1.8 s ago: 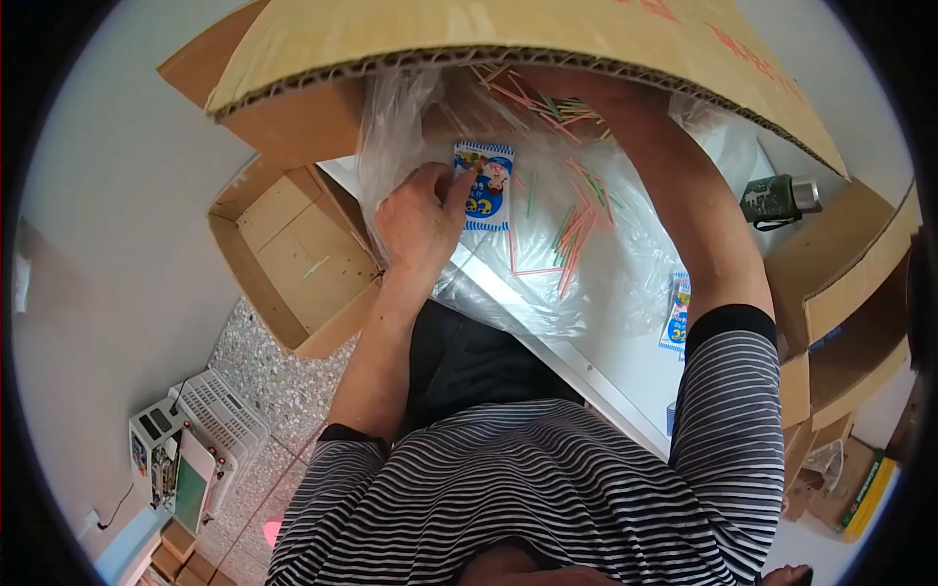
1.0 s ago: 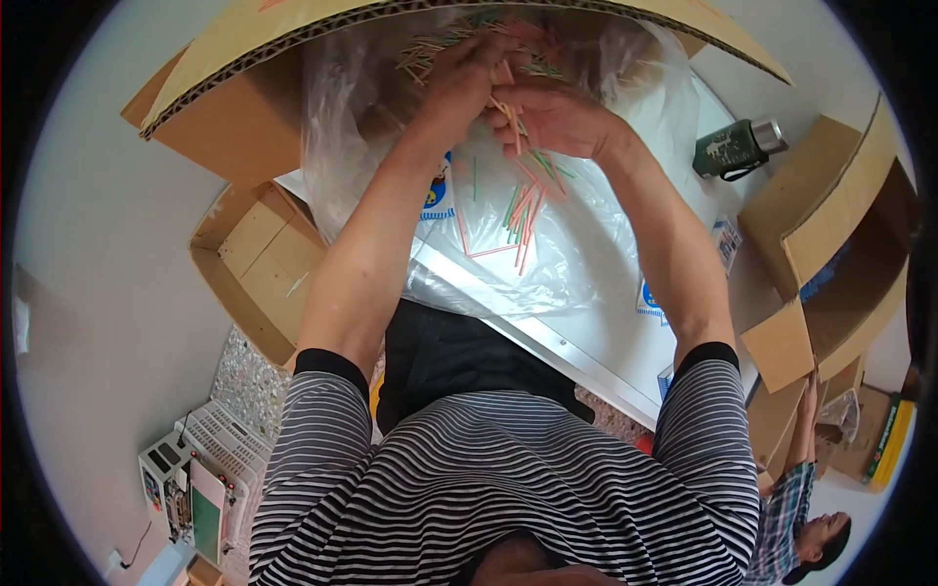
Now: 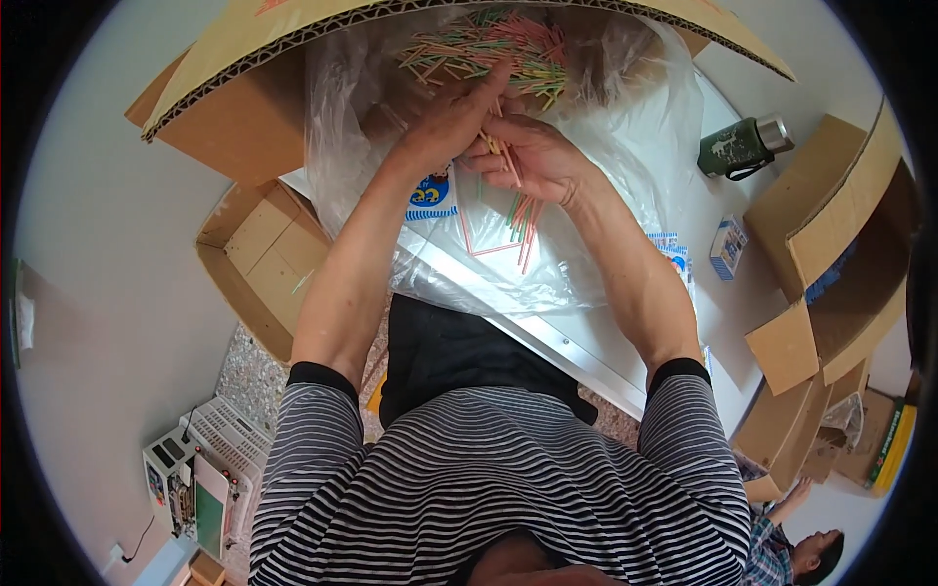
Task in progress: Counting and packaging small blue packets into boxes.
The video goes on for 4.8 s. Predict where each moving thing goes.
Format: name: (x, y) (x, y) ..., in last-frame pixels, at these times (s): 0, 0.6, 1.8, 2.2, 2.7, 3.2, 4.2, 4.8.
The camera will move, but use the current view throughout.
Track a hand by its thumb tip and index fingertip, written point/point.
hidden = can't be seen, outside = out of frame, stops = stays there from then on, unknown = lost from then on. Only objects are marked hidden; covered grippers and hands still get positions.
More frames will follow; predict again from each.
blue and white candy packet: (432, 188) (432, 188) (438, 179) (427, 162) (502, 170) (535, 202) (536, 199) (529, 183)
bundle of pink and green candy sticks: (500, 144) (503, 153) (529, 148) (535, 152) (555, 145) (589, 136) (560, 150) hidden
left hand: (506, 77)/(514, 97) (396, 140)/(382, 140) (427, 170)/(404, 175) (407, 155)/(402, 151) (484, 147)/(482, 152) (515, 183)/(515, 184) (515, 176)/(515, 172) (489, 155)/(491, 143)
right hand: (485, 112)/(469, 131) (494, 137)/(493, 140) (540, 110)/(528, 102) (545, 116)/(533, 108) (573, 109)/(560, 98) (619, 98)/(604, 85) (567, 113)/(550, 99) (546, 141)/(524, 110)

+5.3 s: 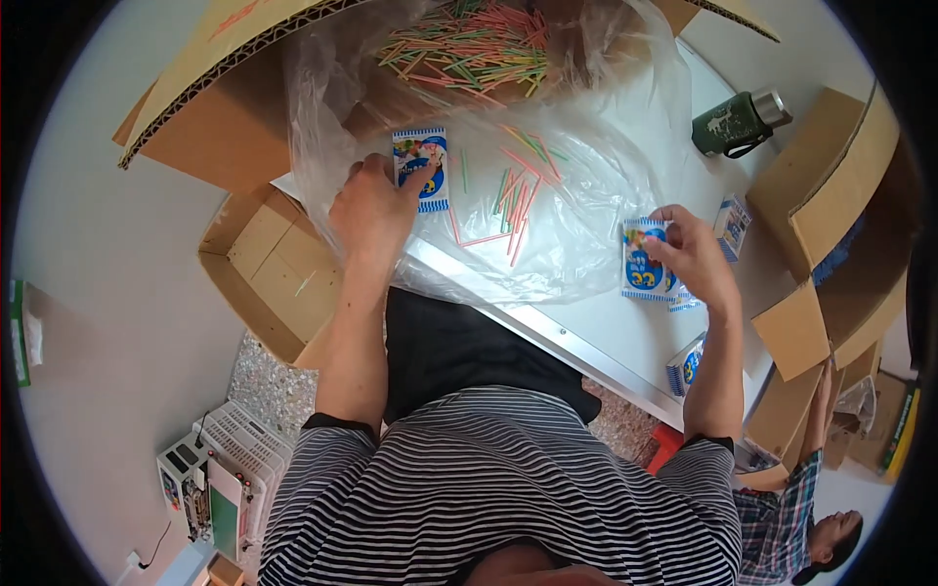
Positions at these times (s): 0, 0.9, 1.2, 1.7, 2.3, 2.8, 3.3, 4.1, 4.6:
blue and white candy packet: (421, 168) (392, 150) (385, 151) (345, 94) (534, 100) (399, 94) (451, 153) (500, 184) (503, 184)
bundle of yellow candy sticks: hidden hidden hidden (530, 8) (512, 165) (494, 144) (537, 121) (540, 116) (508, 129)
left hand: (422, 170)/(389, 179) (398, 161)/(393, 164) (393, 160)/(387, 163) (359, 99)/(373, 108) (524, 87)/(528, 103) (389, 84)/(399, 82) (448, 134)/(454, 143) (503, 169)/(509, 181) (502, 162)/(507, 157)
right hand: (646, 242)/(651, 225) (537, 60)/(519, 40) (524, 42)/(505, 22) (534, 27)/(528, 22) (504, 136)/(486, 156) (488, 145)/(477, 135) (544, 100)/(534, 92) (563, 94)/(538, 82) (521, 119)/(489, 112)

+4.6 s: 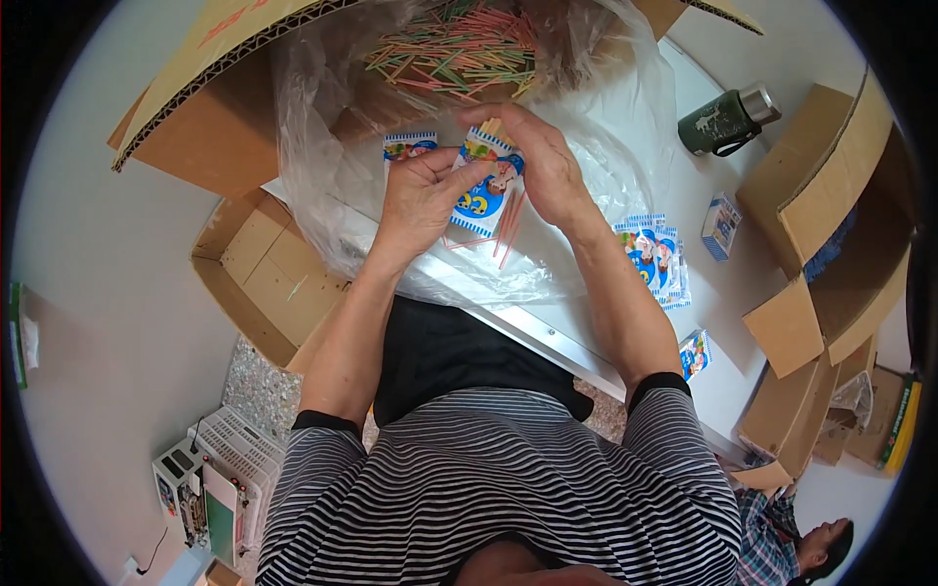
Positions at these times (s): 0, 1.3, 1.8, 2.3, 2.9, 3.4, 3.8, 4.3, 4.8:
blue and white candy packet: (485, 185) (634, 254) stops
blue and white candy packet: (409, 151) (398, 158) (400, 146) (381, 109) (527, 84) (385, 70) (395, 110) (459, 149) (477, 173)
bundle of mostly pink candy sticks: hidden hidden hidden hidden (501, 162) (491, 145) (490, 150) (532, 110) (554, 101)
left hand: (486, 164)/(492, 159) (387, 166)/(379, 170) (387, 159)/(382, 153) (368, 119)/(376, 118) (514, 73)/(521, 84) (364, 78)/(376, 77) (372, 105)/(384, 112) (451, 142)/(456, 142) (458, 166)/(466, 168)
right hand: (503, 120)/(473, 114) (594, 133)/(598, 125) (478, 58)/(474, 47) (533, 25)/outside (481, 123)/(465, 142) (476, 139)/(470, 140) (475, 141)/(471, 141) (541, 87)/(527, 82) (576, 82)/(559, 70)

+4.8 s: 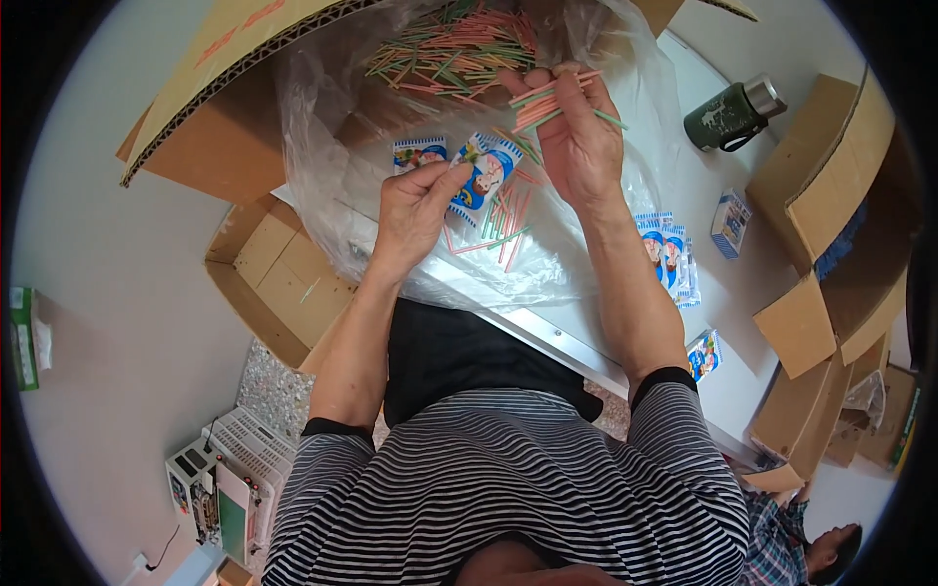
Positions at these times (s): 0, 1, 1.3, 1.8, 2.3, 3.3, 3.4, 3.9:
blue and white candy packet: (481, 176) (478, 171) (471, 170) (403, 160) (482, 155) (632, 261) (627, 252) (627, 252)
bundle of mostly pink candy sticks: (553, 101) (505, 126) hidden hidden hidden hidden hidden hidden
left hand: (460, 169)/(469, 171) (470, 166)/(478, 158) (457, 160)/(464, 151) (372, 150)/(390, 145) (447, 151)/(460, 152) (537, 223)/(518, 206) (452, 170)/(429, 167) (426, 183)/(388, 181)
right hand: (574, 82)/(556, 70) (518, 101)/(486, 107) (505, 105)/(468, 120) (495, 113)/(501, 104) (488, 157)/(479, 131) (648, 231)/(677, 200) (621, 171)/(629, 155) (465, 35)/(461, 10)

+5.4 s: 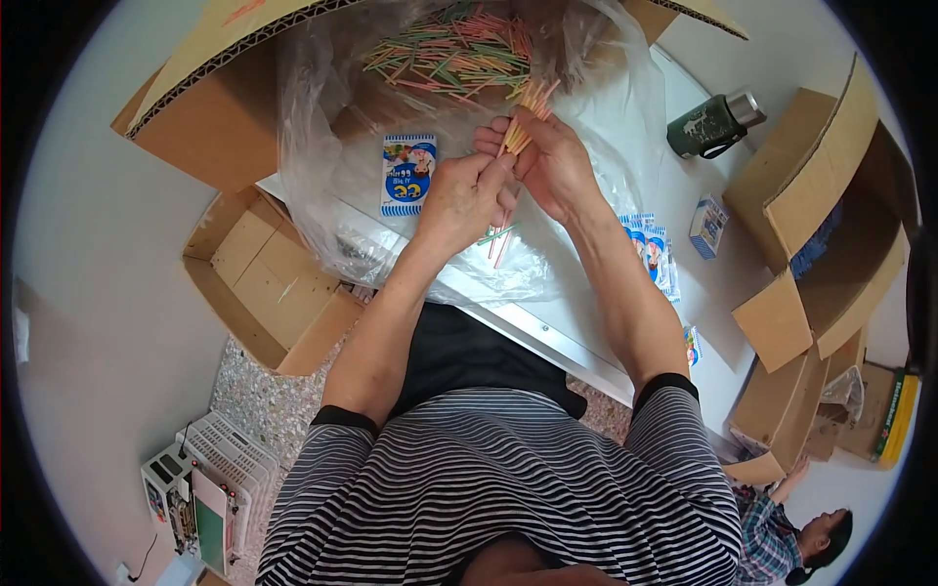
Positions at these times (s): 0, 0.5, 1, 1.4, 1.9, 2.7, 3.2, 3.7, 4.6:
blue and white candy packet: (409, 173) (409, 173) (409, 173) (409, 173) (409, 173) (404, 158) (429, 156) (501, 209) (498, 201)
bundle of pink and yellow candy sticks: (526, 119) (524, 144) (515, 151) (498, 153) (502, 154) (508, 157) (522, 152) (564, 135) hidden
left hand: (511, 161)/(509, 192) (494, 147)/(503, 171) (500, 166)/(487, 164) (491, 125)/(493, 105) (503, 169)/(497, 131) (396, 163)/(381, 162) (409, 149)/(413, 154) (485, 196)/(484, 196) (484, 185)/(485, 177)
right hand: (523, 110)/(506, 113) (523, 138)/(500, 136) (509, 135)/(491, 137) (483, 157)/(476, 150) (481, 167)/(475, 157) (507, 142)/(492, 143) (532, 132)/(511, 132) (584, 116)/(553, 111) (527, 137)/(486, 136)

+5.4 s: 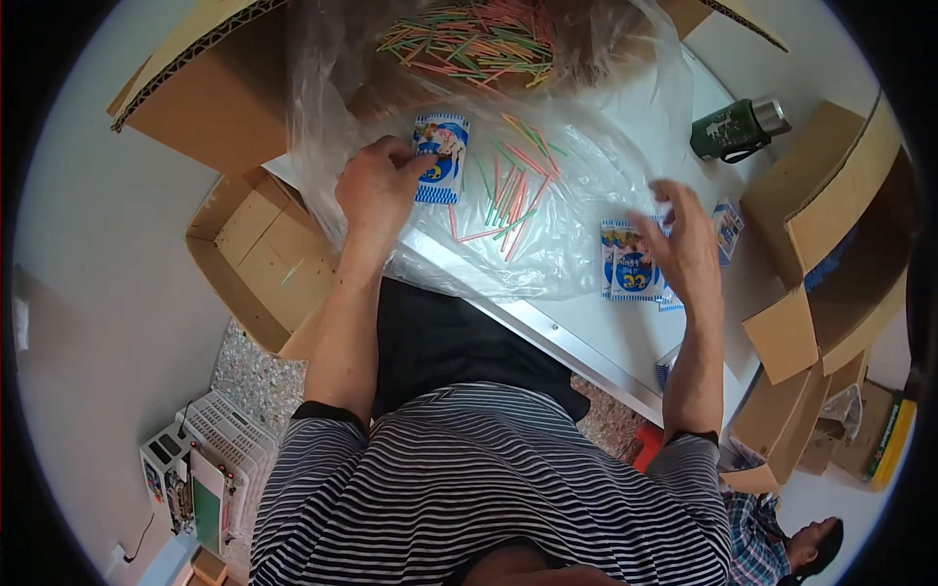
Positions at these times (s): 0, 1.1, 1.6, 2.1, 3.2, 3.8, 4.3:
blue and white candy packet: (438, 158) (397, 110) (446, 67) (474, 92) (457, 151) (533, 217) (532, 227)
bundle of multicolored candy sticks: hidden hidden (513, 165) (516, 169) (528, 155) (610, 140) (604, 145)
left hand: (430, 158)/(408, 161) (372, 119)/(393, 117) (411, 59)/(437, 57) (468, 81)/(482, 92) (452, 142)/(457, 142) (528, 199)/(529, 218) (530, 209)/(532, 226)
right hand: (643, 209)/(655, 188) (502, 15)/outside (496, 140)/(495, 151) (514, 137)/(496, 153) (525, 143)/(519, 135) (627, 128)/(620, 106) (621, 131)/(613, 113)

